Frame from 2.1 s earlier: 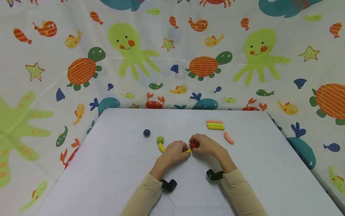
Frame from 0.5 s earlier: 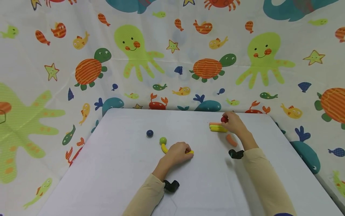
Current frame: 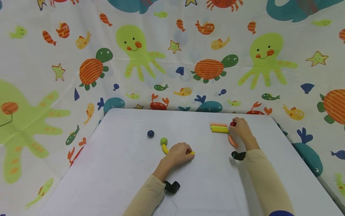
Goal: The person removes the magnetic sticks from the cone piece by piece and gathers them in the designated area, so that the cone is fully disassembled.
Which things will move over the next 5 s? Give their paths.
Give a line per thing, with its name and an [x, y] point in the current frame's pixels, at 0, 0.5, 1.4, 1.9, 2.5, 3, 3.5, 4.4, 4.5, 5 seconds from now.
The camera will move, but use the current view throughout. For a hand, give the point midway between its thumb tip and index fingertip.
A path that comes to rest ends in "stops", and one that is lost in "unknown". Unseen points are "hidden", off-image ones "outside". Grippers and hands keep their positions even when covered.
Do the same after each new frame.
red magnetic ball: hidden hidden hidden hidden hidden hidden [177, 153] [185, 150] stops
left hand: [189, 155] [189, 155] [189, 155] [189, 155] [189, 154] [182, 155] [176, 155] [184, 152] stops
right hand: [231, 124] [232, 127] [232, 127] [234, 124] [229, 118] [216, 121] [202, 130] [188, 149] [188, 152] [188, 155]

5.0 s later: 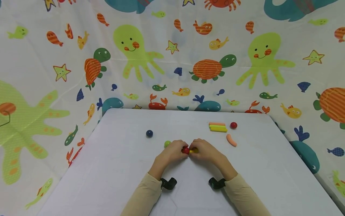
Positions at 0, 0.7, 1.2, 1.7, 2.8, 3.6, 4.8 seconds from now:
curved yellow magnetic stick: [193, 151] [195, 151] [197, 149] [199, 149] [208, 142] [213, 140] [220, 137]
right hand: [187, 154] [189, 153] [192, 152] [195, 152] [204, 144] [211, 142] [217, 140]

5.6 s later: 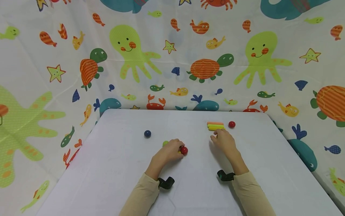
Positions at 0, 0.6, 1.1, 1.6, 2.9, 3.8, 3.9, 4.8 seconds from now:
red magnetic ball: [184, 151] [184, 151] [186, 150] [188, 149] [190, 148] [193, 145] [193, 145] [206, 134]
right hand: [211, 137] [207, 138] [200, 139] [190, 145] [184, 150] [188, 147] [189, 146] [201, 136]

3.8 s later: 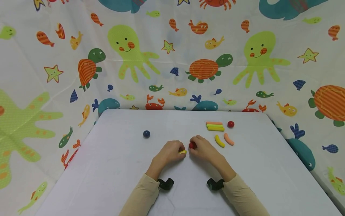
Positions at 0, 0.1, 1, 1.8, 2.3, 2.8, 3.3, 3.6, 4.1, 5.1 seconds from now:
red magnetic ball: [192, 145] [192, 145] [205, 135] [227, 127] [233, 128] stops
right hand: [187, 147] [188, 146] [200, 136] [224, 128] [230, 129] stops

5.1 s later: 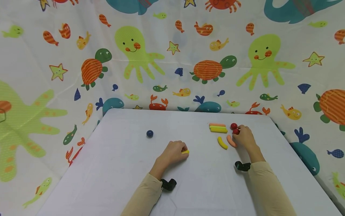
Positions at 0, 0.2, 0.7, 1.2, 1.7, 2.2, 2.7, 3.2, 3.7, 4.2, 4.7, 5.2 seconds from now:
green magnetic ball: hidden hidden hidden hidden hidden hidden [173, 148] [175, 149] [178, 149] [178, 149] [179, 148] [181, 150]
left hand: [184, 153] [184, 153] [183, 153] [183, 153] [183, 153] [179, 152] [172, 152] [174, 152] [177, 151] [177, 151] [179, 151] [180, 152]
right hand: [234, 132] [234, 133] [234, 133] [235, 132] [229, 127] [215, 126] [206, 130] [198, 135] [192, 141] [189, 146] [187, 151] [185, 155]

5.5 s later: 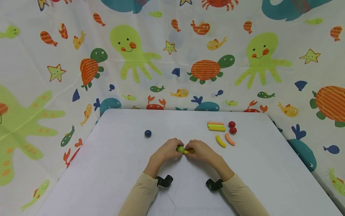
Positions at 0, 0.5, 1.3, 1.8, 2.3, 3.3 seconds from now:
curved yellow magnetic stick: [189, 152] [194, 146] [200, 141] hidden hidden hidden
green magnetic ball: [181, 149] [179, 148] [176, 148] [172, 145] [164, 141] [157, 140]
left hand: [180, 151] [177, 150] [175, 149] [171, 147] [162, 142] [154, 140]
right hand: [183, 154] [189, 148] [196, 143] [207, 139] [213, 138] [213, 138]

